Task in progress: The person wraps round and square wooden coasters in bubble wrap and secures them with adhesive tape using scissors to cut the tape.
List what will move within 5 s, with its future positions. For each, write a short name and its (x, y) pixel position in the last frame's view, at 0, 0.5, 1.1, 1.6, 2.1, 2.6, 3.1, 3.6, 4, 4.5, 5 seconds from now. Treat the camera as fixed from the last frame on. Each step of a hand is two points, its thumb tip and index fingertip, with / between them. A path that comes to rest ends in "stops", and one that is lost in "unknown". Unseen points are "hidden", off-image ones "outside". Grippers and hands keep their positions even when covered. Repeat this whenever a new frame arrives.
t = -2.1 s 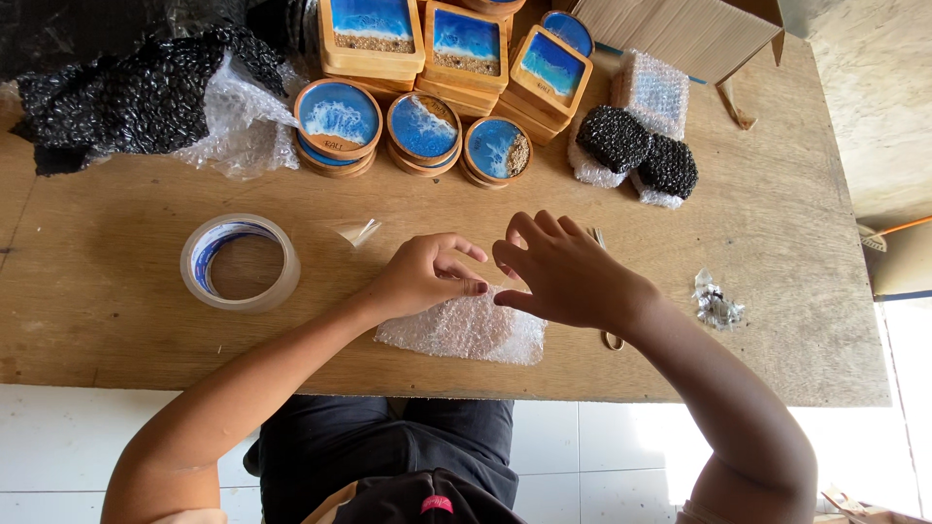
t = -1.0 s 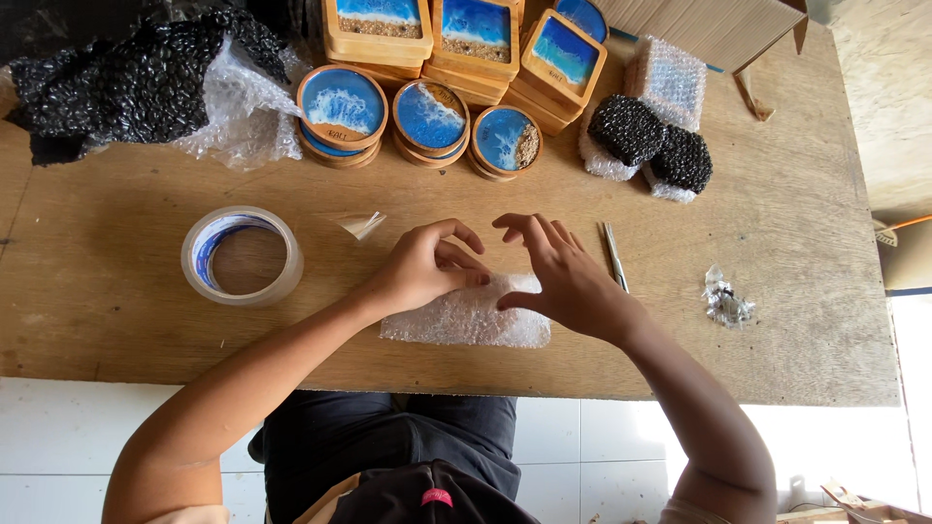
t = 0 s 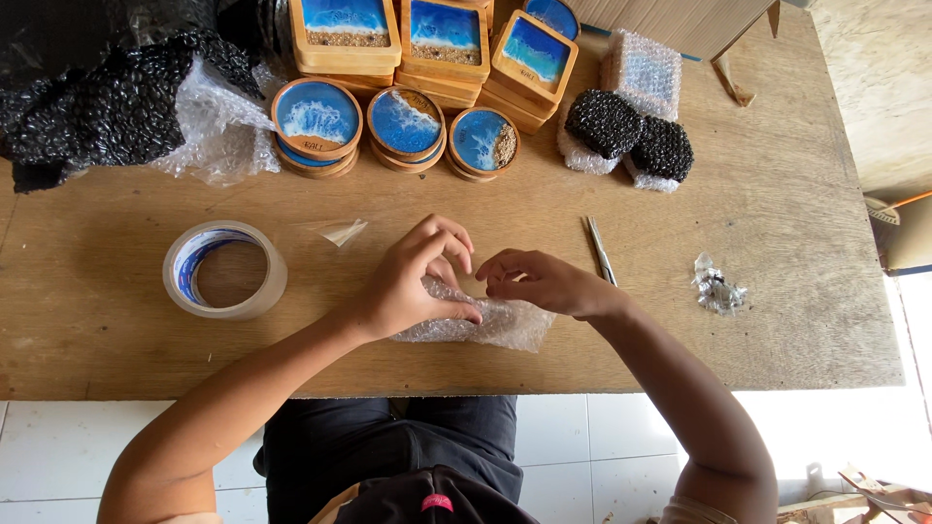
round coaster in clear bubble wrap: (475, 316) (479, 321) (481, 304) (472, 332) (456, 299) (455, 300) (457, 297) (458, 294) (458, 298) (454, 293) (453, 289)
left hand: (480, 315)/(466, 270) (487, 309)/(464, 278) (450, 376)/(452, 387) (479, 298)/(448, 291) (429, 299)/(405, 280) (404, 344)/(432, 338) (420, 340)/(425, 335) (432, 329)/(428, 329) (438, 352)/(429, 352) (445, 345)/(437, 348) (447, 324)/(451, 300)
right hand: (488, 292)/(487, 289) (492, 320)/(495, 307) (509, 337)/(520, 330) (516, 285)/(537, 251) (471, 308)/(484, 283) (496, 351)/(472, 347) (498, 345)/(476, 338) (483, 350)/(474, 339) (487, 353)/(485, 354) (491, 329)/(477, 327) (490, 327)/(479, 327)

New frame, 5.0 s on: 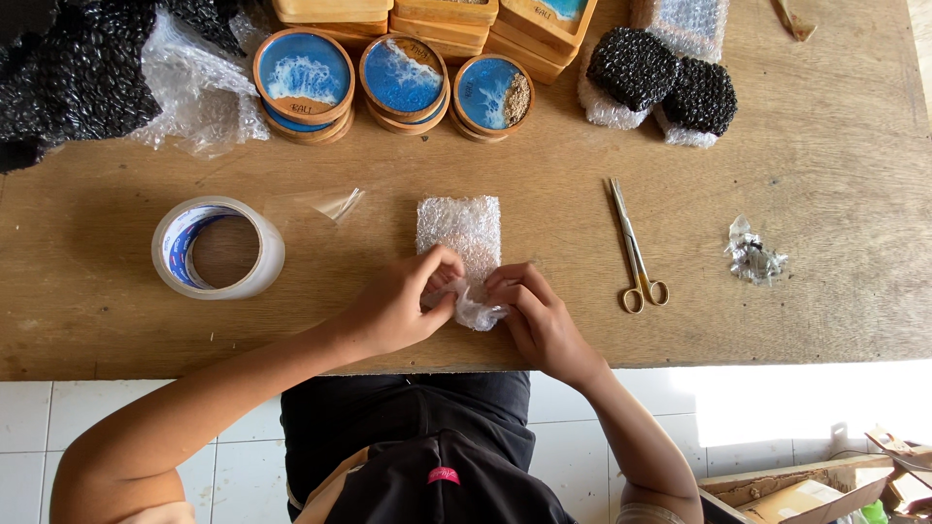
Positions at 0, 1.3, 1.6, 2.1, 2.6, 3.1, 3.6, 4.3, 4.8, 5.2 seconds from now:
round coaster in clear bubble wrap: (460, 261) (462, 244) (461, 247) (463, 244) (462, 247) (465, 246) (465, 248) (419, 293) (414, 291) (410, 295)
steel scissors with gold handles: (633, 249) (633, 249) (633, 249) (633, 249) (636, 247) (636, 248) (506, 181) (460, 183) (466, 180) (484, 206)
left hand: (455, 298)/(459, 273) (450, 295)/(454, 272) (441, 312)/(457, 302) (454, 342)/(456, 302) (451, 332)/(456, 290) (461, 289)/(454, 291) (466, 287)/(444, 270) (396, 320)/(366, 226) (395, 321)/(352, 227) (391, 328)/(352, 247)
right hand: (499, 302)/(488, 302) (475, 270)/(485, 268) (474, 269)/(487, 269) (480, 272)/(464, 255) (644, 296)/(642, 281) (653, 290)/(648, 280) (504, 230)/(518, 193) (478, 238)/(483, 184) (496, 234)/(491, 176) (520, 250)/(489, 207)

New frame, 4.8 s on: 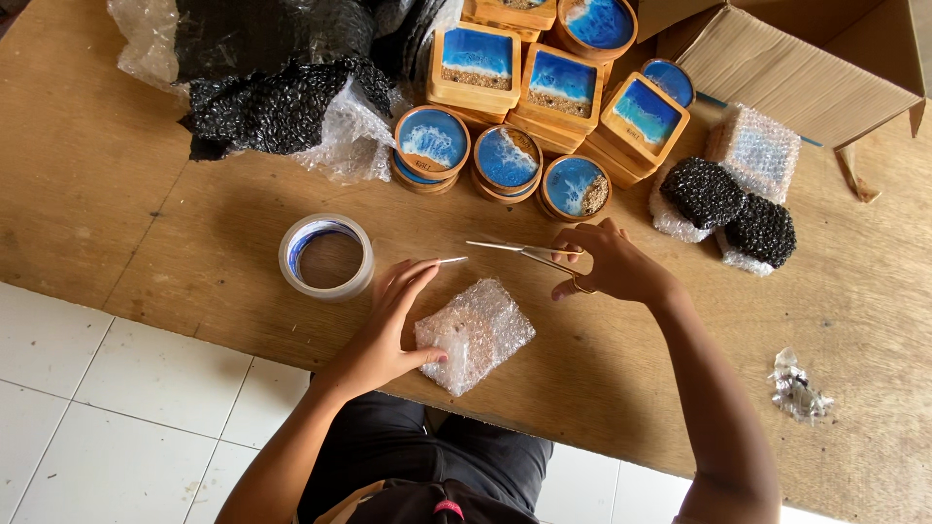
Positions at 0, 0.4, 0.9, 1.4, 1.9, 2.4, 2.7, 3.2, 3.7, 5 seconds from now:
steel scissors with gold handles: (536, 253) (548, 279) (526, 299) (499, 289) (497, 287) (499, 292) (499, 296) (498, 296) (546, 288) (510, 331)
left hand: (448, 359)/(437, 268) (446, 362)/(436, 284) (437, 368)/(411, 305) (433, 370)/(412, 303) (432, 369)/(410, 296) (432, 369)/(411, 296) (431, 368)/(411, 293) (433, 369)/(414, 294) (429, 365)/(407, 283) (452, 350)/(431, 274)
right hand: (551, 305)/(557, 255) (574, 325)/(551, 281) (568, 343)/(546, 308) (541, 334)/(518, 296) (539, 331)/(518, 302) (539, 336)/(537, 309) (533, 342)/(548, 314) (529, 375)/(524, 292) (578, 377)/(574, 277) (547, 365)/(562, 313)

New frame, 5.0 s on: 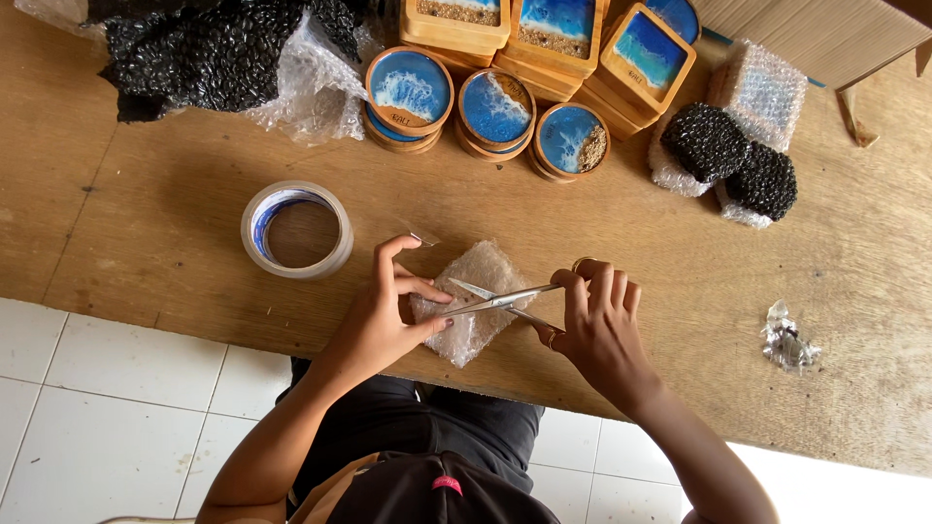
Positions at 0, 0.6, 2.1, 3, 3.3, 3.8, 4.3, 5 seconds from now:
steel scissors with gold handles: (505, 301) (531, 298) (521, 309) (675, 279) (685, 280) (669, 275) stops
left hand: (445, 327)/(419, 246) (445, 325)/(420, 249) (452, 330)/(423, 257) (458, 319)/(429, 261) (461, 317)/(430, 257) (468, 334)/(433, 257) stops
right hand: (544, 333)/(560, 281) (556, 327)/(586, 280) (575, 324)/(580, 289) (678, 321)/(706, 311) (683, 326)/(699, 320) (674, 322)/(676, 316) (491, 331)/(506, 319) (491, 310)/(504, 314)

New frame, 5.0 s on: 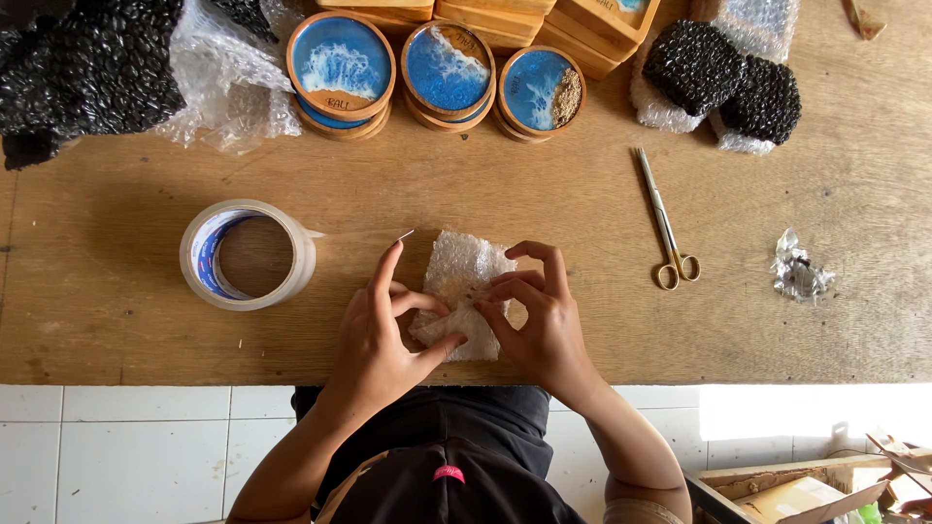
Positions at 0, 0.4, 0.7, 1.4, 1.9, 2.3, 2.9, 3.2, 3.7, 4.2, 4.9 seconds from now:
round coaster in clear bubble wrap: (466, 294) (465, 281) (470, 235) (472, 236) (464, 238) (474, 248) (468, 262) (463, 262) (462, 278) (464, 269) (455, 281)
left hand: (463, 335)/(401, 242) (468, 338)/(398, 244) (462, 327)/(398, 245) (464, 327)/(404, 244) (437, 310)/(357, 215) (430, 276)/(350, 184) (440, 263)/(375, 191) (443, 258)/(374, 191) (440, 259)/(362, 206) (438, 267)/(366, 205) (423, 281)/(385, 212)
right hand: (479, 301)/(493, 303) (479, 281)/(510, 264) (473, 241)/(498, 235) (492, 265)/(485, 219) (494, 236)/(523, 210) (490, 242)/(512, 218) (497, 249)/(505, 240) (489, 253)/(499, 232) (489, 260)/(514, 245) (477, 234)/(489, 205) (463, 243)/(484, 186)

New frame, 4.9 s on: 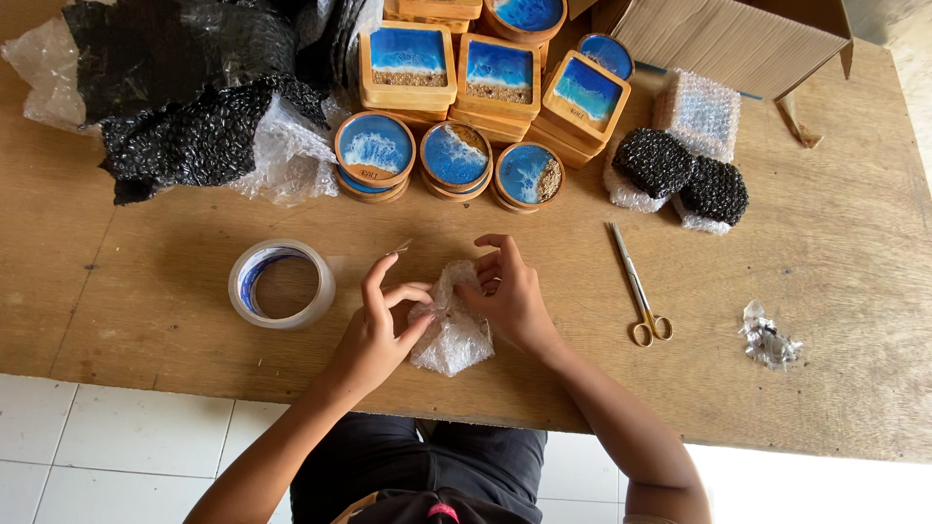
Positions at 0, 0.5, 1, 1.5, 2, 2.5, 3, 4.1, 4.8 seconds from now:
round coaster in clear bubble wrap: (453, 320) (452, 329) (453, 327) (456, 328) (450, 332) (451, 339) (453, 332) (458, 327) (451, 333)
steel scissors with gold handles: (638, 288) (638, 288) (638, 288) (638, 288) (638, 288) (638, 288) (638, 288) (639, 286) (532, 315)
roll of clear tape: (282, 284) (305, 285) (308, 285) (320, 288) stops
left hand: (426, 317)/(399, 256) (431, 320)/(420, 272) (433, 319)/(424, 277) (430, 322)/(442, 301) (431, 326)/(440, 306) (437, 325)/(440, 293) (435, 322)/(445, 300) (426, 333)/(427, 339) (426, 339)/(414, 303)
right hand: (461, 290)/(482, 244) (461, 299)/(469, 267) (472, 290)/(480, 270) (472, 276)/(483, 254) (467, 294)/(471, 280) (457, 314)/(458, 300) (440, 396)/(445, 353) (645, 331)/(653, 317) (557, 378)/(559, 313)

